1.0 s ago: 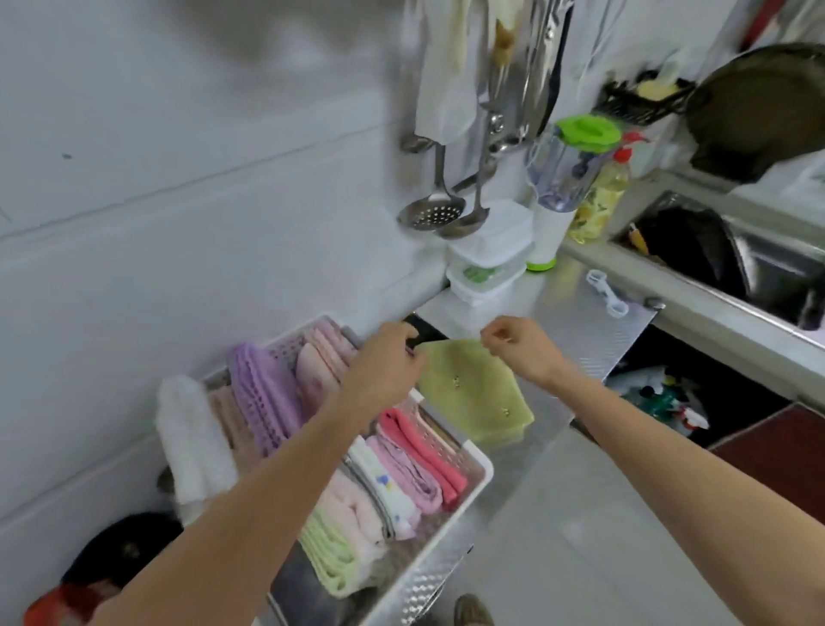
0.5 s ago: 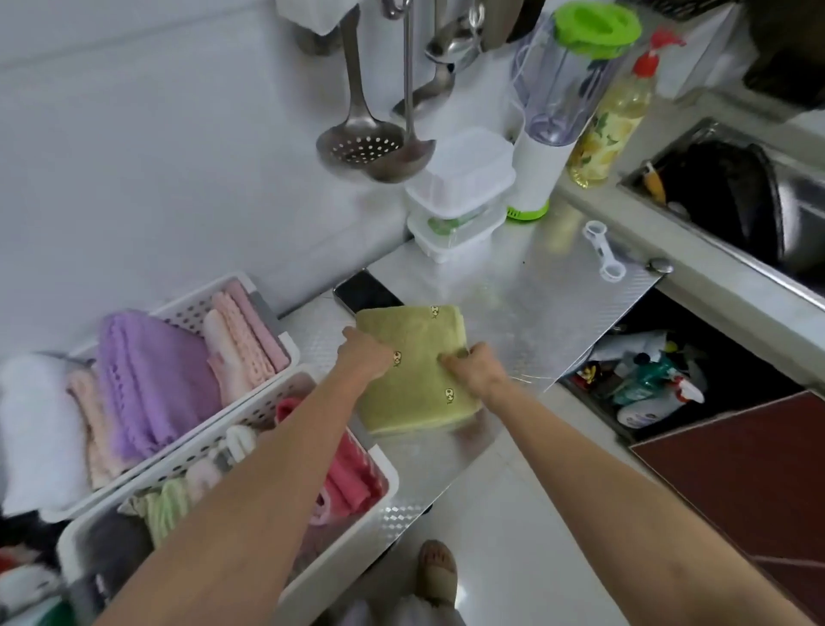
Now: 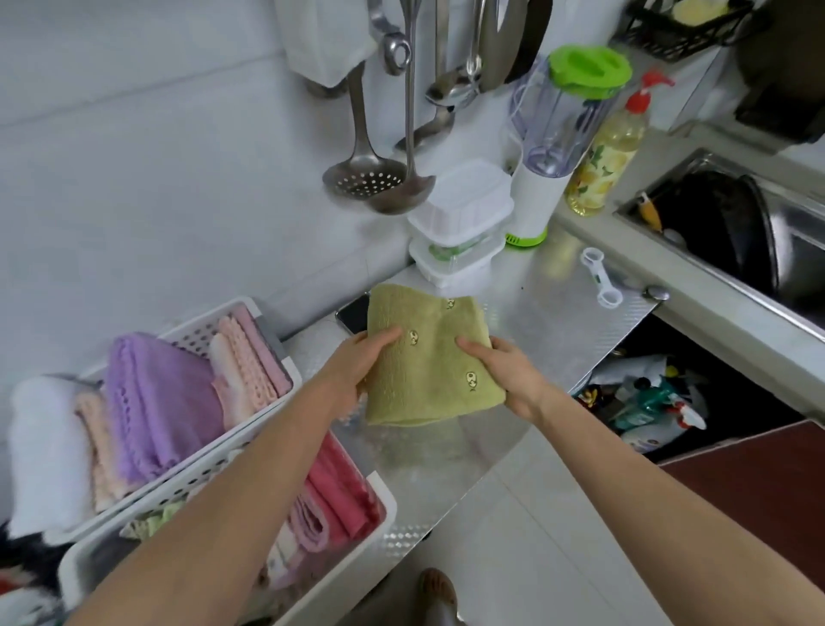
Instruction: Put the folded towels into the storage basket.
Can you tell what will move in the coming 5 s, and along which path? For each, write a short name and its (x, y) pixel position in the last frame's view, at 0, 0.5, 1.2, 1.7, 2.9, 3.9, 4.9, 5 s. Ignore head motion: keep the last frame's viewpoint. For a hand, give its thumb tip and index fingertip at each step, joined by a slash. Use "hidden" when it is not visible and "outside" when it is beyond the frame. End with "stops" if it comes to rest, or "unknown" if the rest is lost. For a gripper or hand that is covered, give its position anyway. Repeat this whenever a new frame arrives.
olive green towel: (427, 358) (306, 332) (337, 334) (301, 326) (199, 363) (190, 387) (197, 382) (196, 383)
left hand: (408, 328)/(402, 335) (306, 300)/(318, 314) (208, 392)/(260, 357) (198, 392)/(228, 379) outside (63, 395)/outside (141, 363)/(168, 347) (165, 369)/(174, 348)
right hand: (455, 340)/(453, 342) (302, 425)/(313, 295) (321, 307)/(350, 304) (289, 314)/(311, 311) (133, 369)/(157, 372) (74, 382)/(193, 357) (114, 389)/(158, 364) (95, 421)/(149, 374)

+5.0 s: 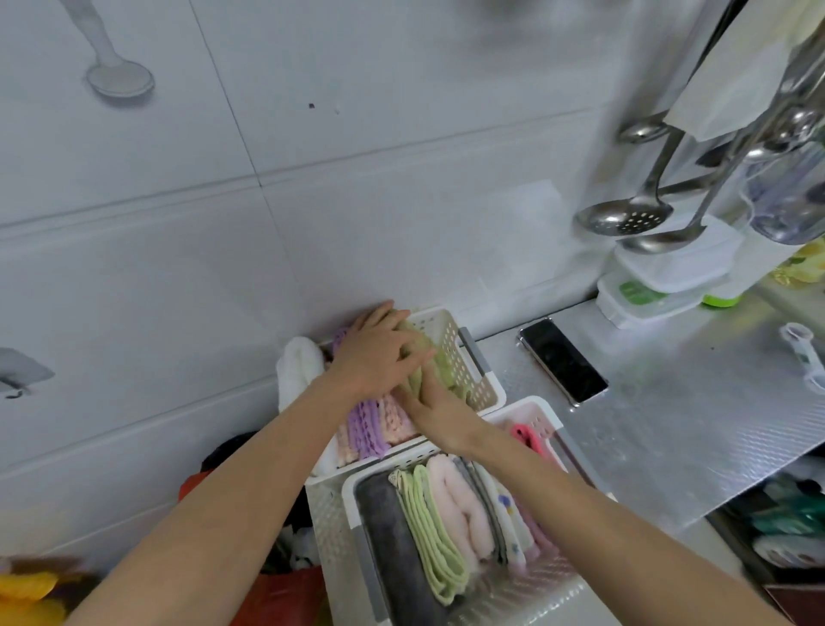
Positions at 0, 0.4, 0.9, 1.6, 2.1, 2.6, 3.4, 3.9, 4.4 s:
olive green towel: (428, 367) (413, 378) (417, 382) (422, 379) (429, 366) (431, 355) (456, 322) stops
left hand: (428, 349)/(423, 332) (415, 388)/(403, 334) (414, 391)/(405, 336) (419, 391)/(403, 332) (400, 356)/(388, 315) (360, 389)/(308, 351) (420, 378)/(385, 340) (428, 451)/(382, 399) (482, 530)/(459, 474)
right hand: (393, 379)/(412, 350) (429, 347)/(402, 359) (428, 355)/(412, 375) (421, 323)/(405, 351) (409, 322)/(413, 333) (410, 354)/(421, 308) (426, 360)/(418, 319) (482, 412)/(478, 366) (507, 499)/(490, 444)

